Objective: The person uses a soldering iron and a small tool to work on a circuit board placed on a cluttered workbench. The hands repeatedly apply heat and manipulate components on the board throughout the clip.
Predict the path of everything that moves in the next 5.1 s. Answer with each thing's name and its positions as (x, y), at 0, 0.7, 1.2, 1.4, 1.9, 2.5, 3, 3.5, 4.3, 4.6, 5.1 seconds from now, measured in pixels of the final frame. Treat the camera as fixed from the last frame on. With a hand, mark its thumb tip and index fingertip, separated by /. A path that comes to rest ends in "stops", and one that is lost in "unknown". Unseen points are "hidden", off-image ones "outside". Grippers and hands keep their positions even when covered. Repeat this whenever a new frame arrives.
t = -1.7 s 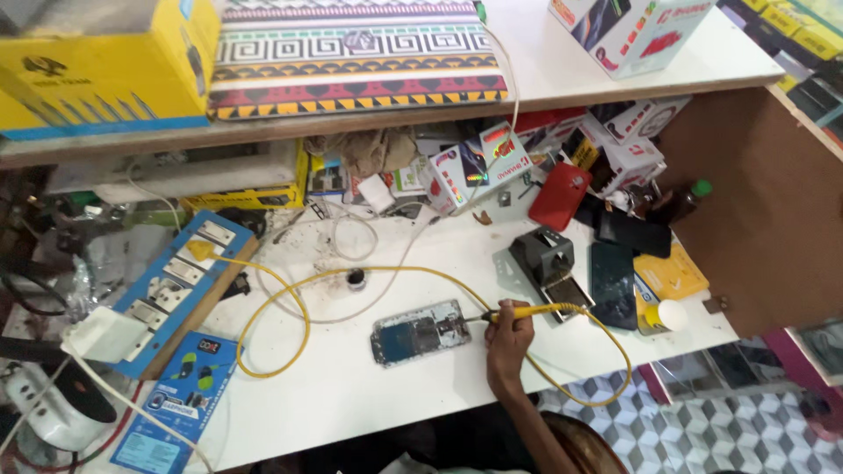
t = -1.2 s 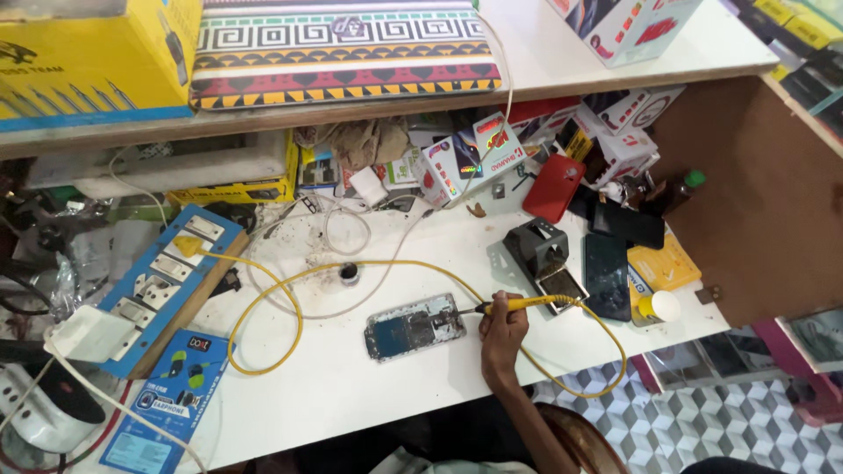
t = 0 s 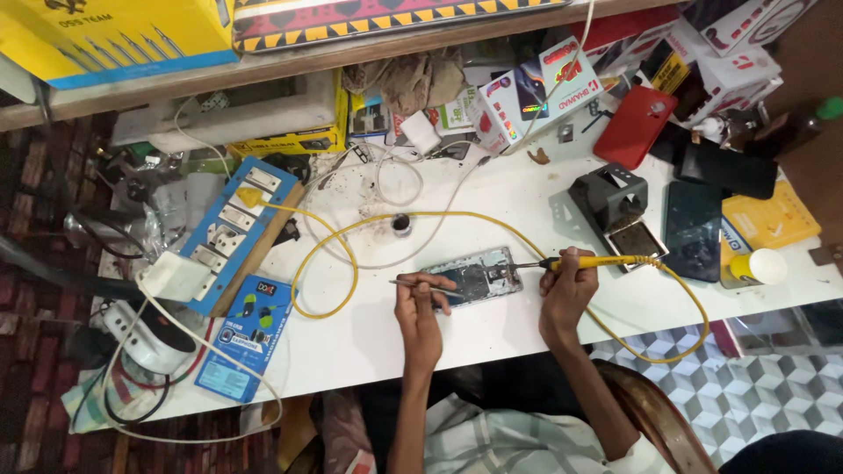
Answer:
thin metal tweezers: (425, 287) (431, 284) (432, 281) (434, 288) (429, 285) (427, 281) (432, 284) (450, 313) hidden hidden (731, 399)
left hand: (421, 277)/(433, 280) (432, 273)/(442, 277) (437, 278)/(449, 285) (437, 280)/(447, 290) (433, 283)/(445, 287) (432, 280)/(443, 286) (433, 283)/(445, 288) (424, 291)/(454, 294) (701, 406)/(741, 414) (560, 326)/(582, 324) (703, 409)/(720, 412)
right hand: (575, 250)/(562, 257) (570, 253)/(563, 262) (564, 249)/(553, 255) (558, 251)/(550, 259) (573, 253)/(563, 261) (574, 250)/(562, 256) (559, 251)/(550, 259) (559, 251)/(547, 263) (557, 244)/(548, 255) stops

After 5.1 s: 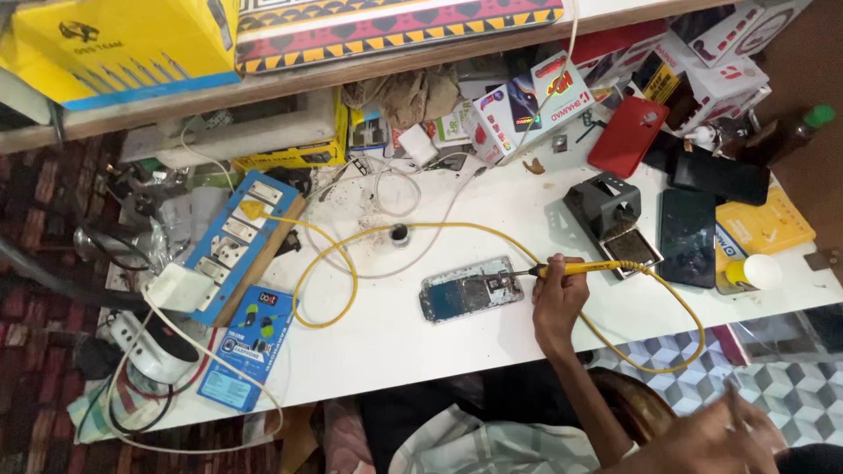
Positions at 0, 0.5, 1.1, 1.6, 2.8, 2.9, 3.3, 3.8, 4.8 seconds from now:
thin metal tweezers: (735, 411) (424, 302) (427, 284) (432, 284) (432, 291) (436, 287) (434, 288) (428, 294) (430, 298)
left hand: (706, 420)/(724, 424) (412, 297)/(426, 304) (423, 278)/(438, 284) (439, 279)/(445, 292) (439, 287)/(445, 296) (439, 286)/(446, 294) (439, 286)/(445, 297) stops

